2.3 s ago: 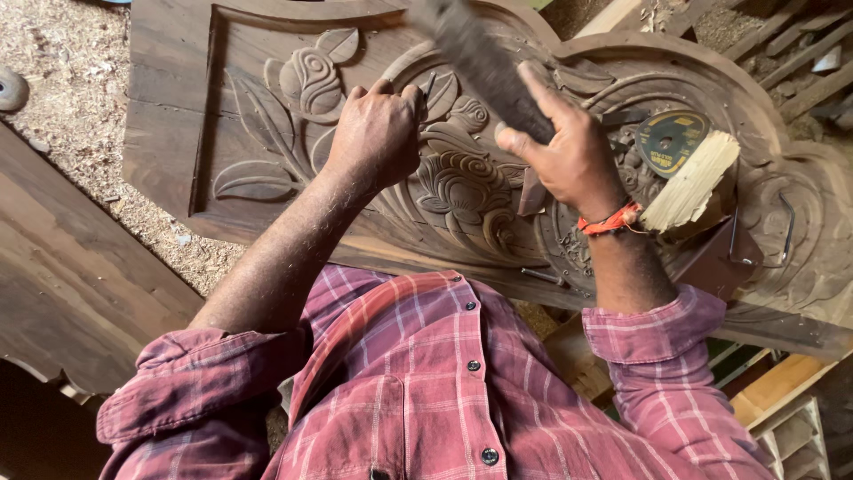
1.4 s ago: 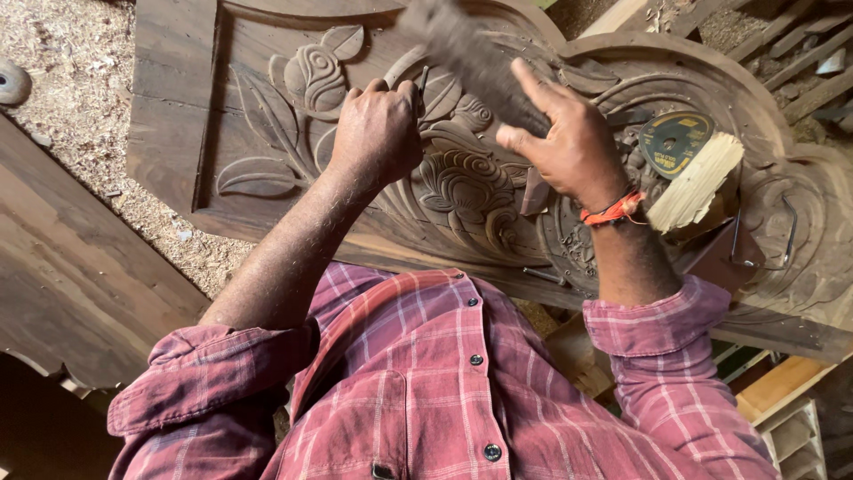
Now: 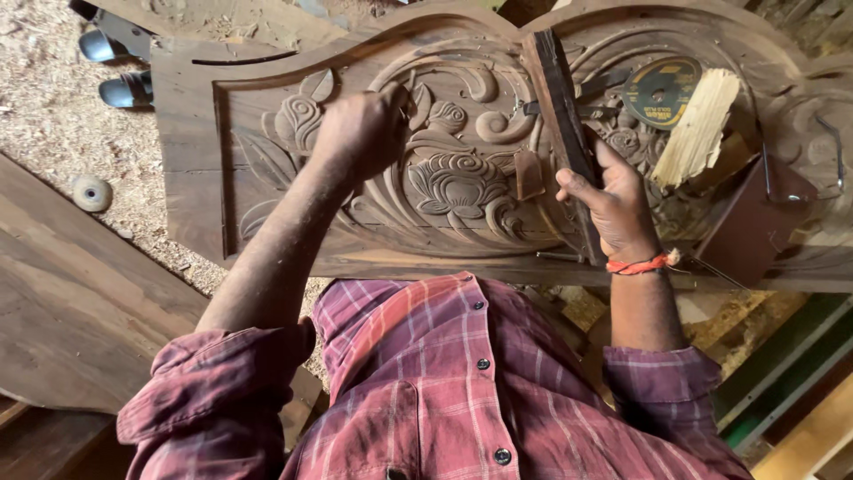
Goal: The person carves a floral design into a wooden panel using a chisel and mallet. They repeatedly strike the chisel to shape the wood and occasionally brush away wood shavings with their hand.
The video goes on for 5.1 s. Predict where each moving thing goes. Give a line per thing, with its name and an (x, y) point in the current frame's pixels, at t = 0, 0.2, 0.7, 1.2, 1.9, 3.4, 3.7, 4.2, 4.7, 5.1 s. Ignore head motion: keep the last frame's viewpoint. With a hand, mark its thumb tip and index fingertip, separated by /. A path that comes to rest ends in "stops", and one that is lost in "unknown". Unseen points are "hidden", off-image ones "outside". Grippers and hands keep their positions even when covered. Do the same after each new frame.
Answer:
dark wooden block mallet: (566, 137) (565, 133) (474, 82) (463, 64) (486, 60) (447, 72) (446, 73) (441, 72) (459, 47) (438, 65)
left hand: (396, 112)/(389, 103) (395, 120)/(389, 114) (393, 125)/(390, 115) (404, 133)/(389, 118) (409, 136)/(386, 117) (409, 131)/(386, 120) (406, 130)/(384, 120) (409, 138)/(382, 119) (397, 133)/(380, 118) (408, 136)/(378, 119)
right hand: (559, 172)/(562, 132) (555, 172)/(555, 145) (480, 132)/(483, 96) (461, 114)/(487, 43) (478, 96)/(496, 37) (466, 127)/(474, 47) (469, 125)/(476, 47) (469, 126)/(469, 49) (468, 94)/(480, 13) (474, 123)/(476, 49)

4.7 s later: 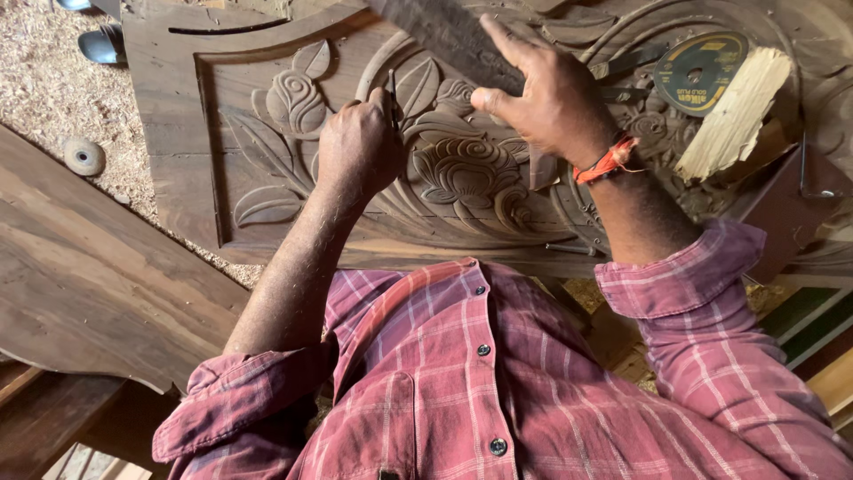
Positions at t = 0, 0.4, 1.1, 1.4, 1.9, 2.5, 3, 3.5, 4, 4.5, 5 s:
dark wooden block mallet: (464, 43) (442, 58) (443, 71) (440, 71) (440, 75) (443, 79) (490, 62) (566, 107) (591, 161) (592, 155) (529, 77)
thin metal chisel: (393, 105) (392, 106) (397, 112) (395, 112) (395, 116) (396, 121) (384, 107) (383, 116) (394, 99) (422, 82) (431, 100)
left hand: (399, 128)/(381, 113) (411, 132)/(379, 115) (404, 128)/(383, 121) (406, 134)/(381, 123) (404, 131)/(382, 122) (404, 132)/(383, 127) (387, 113)/(382, 101) (380, 112)/(369, 105) (397, 100)/(400, 92) (422, 87)/(426, 71) (435, 94)/(444, 87)
right hand: (474, 95)/(487, 5) (480, 121)/(484, 39) (478, 125)/(475, 44) (479, 128)/(470, 47) (476, 134)/(466, 51) (481, 132)/(470, 52) (508, 128)/(504, 52) (558, 146)/(558, 118) (576, 185)/(579, 174) (578, 181)/(581, 168) (503, 110)/(517, 72)

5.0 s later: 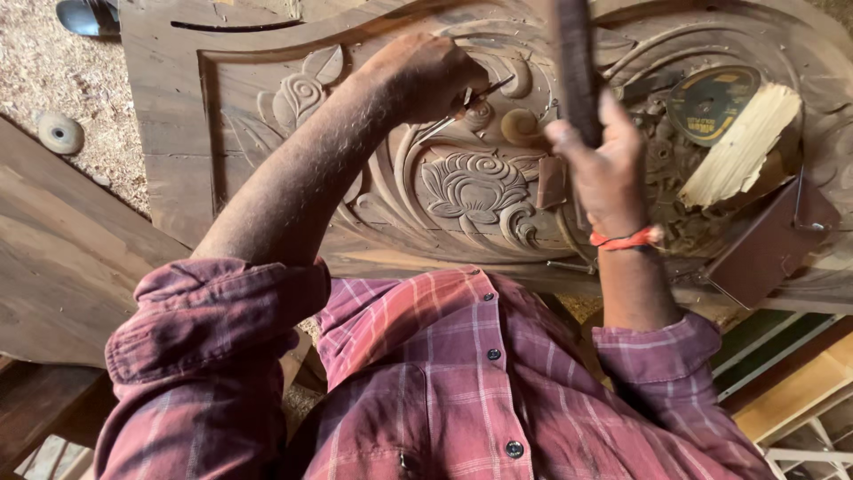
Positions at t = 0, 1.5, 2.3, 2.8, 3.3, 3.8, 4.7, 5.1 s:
dark wooden block mallet: (578, 93) (567, 84) (560, 81) (539, 71) (502, 72) (556, 69) (531, 77) (498, 70)
thin metal chisel: (465, 105) (460, 93) (457, 95) (449, 93) (439, 93) (431, 96) (446, 86) (436, 101)
left hand: (471, 100)/(479, 94) (450, 95)/(453, 91) (433, 102)/(445, 96) (428, 106)/(433, 95) (413, 95)/(431, 88) (411, 94)/(413, 98) (418, 97)/(431, 90) (425, 102)/(428, 92)
right hand: (551, 124)/(564, 88) (544, 123)/(594, 59) (538, 115)/(583, 48) (525, 118)/(559, 37) (513, 132)/(538, 56) (533, 102)/(569, 24) (517, 120)/(550, 46) (506, 132)/(536, 54)

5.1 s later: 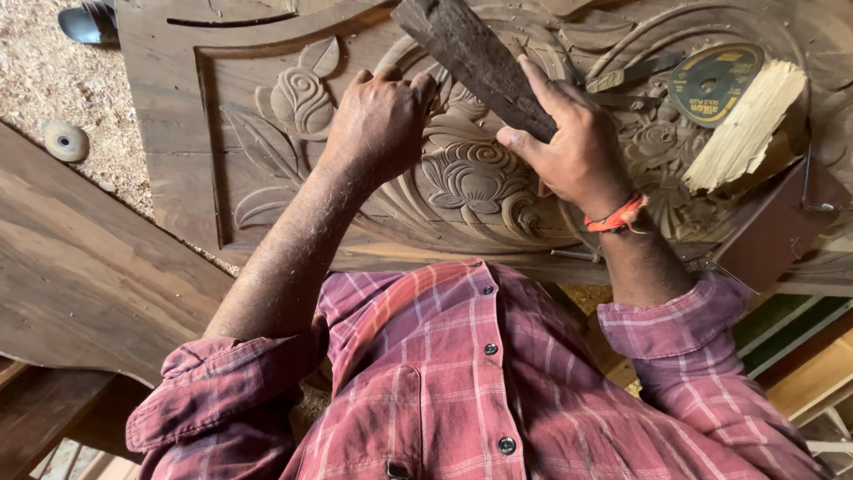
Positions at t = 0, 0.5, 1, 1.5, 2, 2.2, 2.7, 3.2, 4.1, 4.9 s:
dark wooden block mallet: (489, 69) (537, 69) (540, 61) (509, 66) (574, 116) (597, 150) (620, 187) (621, 170) (587, 106) (593, 107)
thin metal chisel: (429, 101) (425, 95) (417, 83) (423, 104) (377, 168) (356, 153) (406, 186) (412, 169) (421, 158) (422, 155)
left hand: (419, 103)/(421, 93) (412, 99)/(414, 94) (409, 99)/(401, 89) (422, 126)/(408, 110) (381, 172)/(373, 158) (368, 153)/(355, 145) (415, 186)/(405, 178) (418, 161)/(417, 143) (425, 147)/(433, 138) (431, 148)/(439, 135)
right hand: (500, 131)/(527, 52) (517, 104)/(543, 29) (518, 110)/(560, 28) (506, 121)/(533, 39) (558, 156)/(560, 118) (580, 179)/(583, 153) (603, 208)/(606, 185) (604, 197)/(607, 168) (576, 165)/(583, 103) (582, 167)/(586, 119)

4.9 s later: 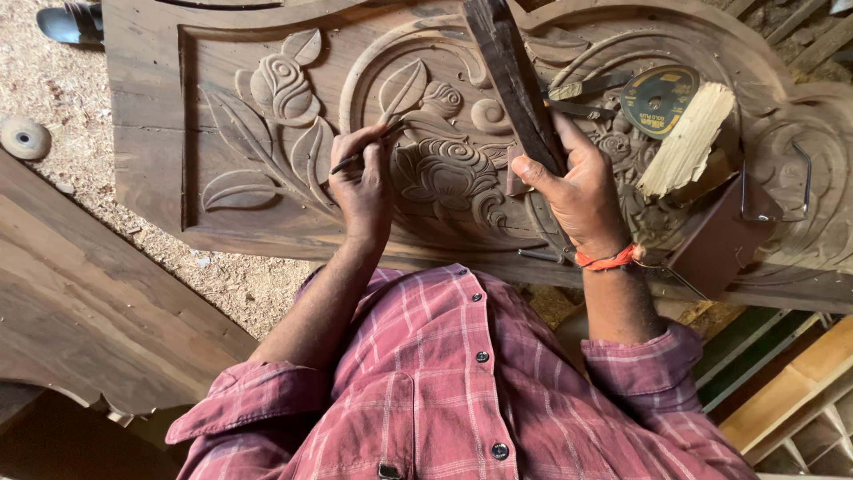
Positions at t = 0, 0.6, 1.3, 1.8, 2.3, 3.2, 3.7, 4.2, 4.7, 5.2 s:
dark wooden block mallet: (525, 105) (554, 138) (533, 126) (522, 118) (412, 148) (392, 107) (378, 102) (358, 116) (381, 109) (355, 107)
left hand: (375, 143)/(382, 131) (356, 148)/(364, 134) (371, 144)/(380, 132) (369, 144)/(379, 132) (374, 156)/(374, 144) (381, 145)/(366, 132) (372, 140)/(365, 126) (373, 139)/(361, 128) (380, 137)/(375, 131) (373, 129)/(377, 121)
right hand: (515, 162)/(521, 118) (539, 178)/(546, 145) (516, 170)/(527, 123) (509, 168)/(518, 124) (430, 160)/(418, 106) (377, 119)/(333, 118) (365, 118)/(322, 106) (363, 121)/(303, 113) (366, 120)/(325, 106) (371, 106)/(312, 93)

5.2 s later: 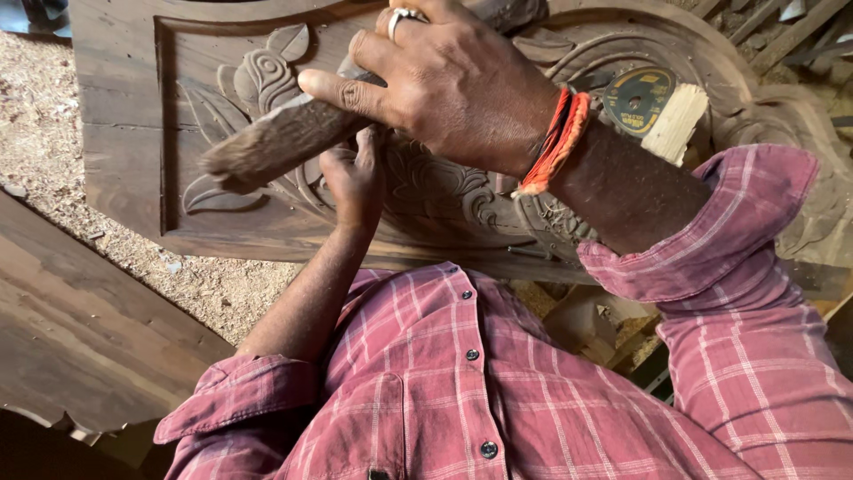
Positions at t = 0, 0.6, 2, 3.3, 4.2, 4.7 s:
dark wooden block mallet: (368, 96) (396, 83) (405, 80) (371, 63) (418, 52) (379, 30)
left hand: (370, 130)/(373, 122) (372, 123)/(369, 116) (382, 125)/(369, 110) (378, 113)/(368, 106) (378, 104)/(370, 103) (377, 99)/(370, 92)
right hand: (384, 96)/(325, 81) (389, 92)/(340, 72) (386, 88)/(340, 66) (410, 64)/(343, 27) (419, 58)/(363, 20) (430, 43)/(360, 1)

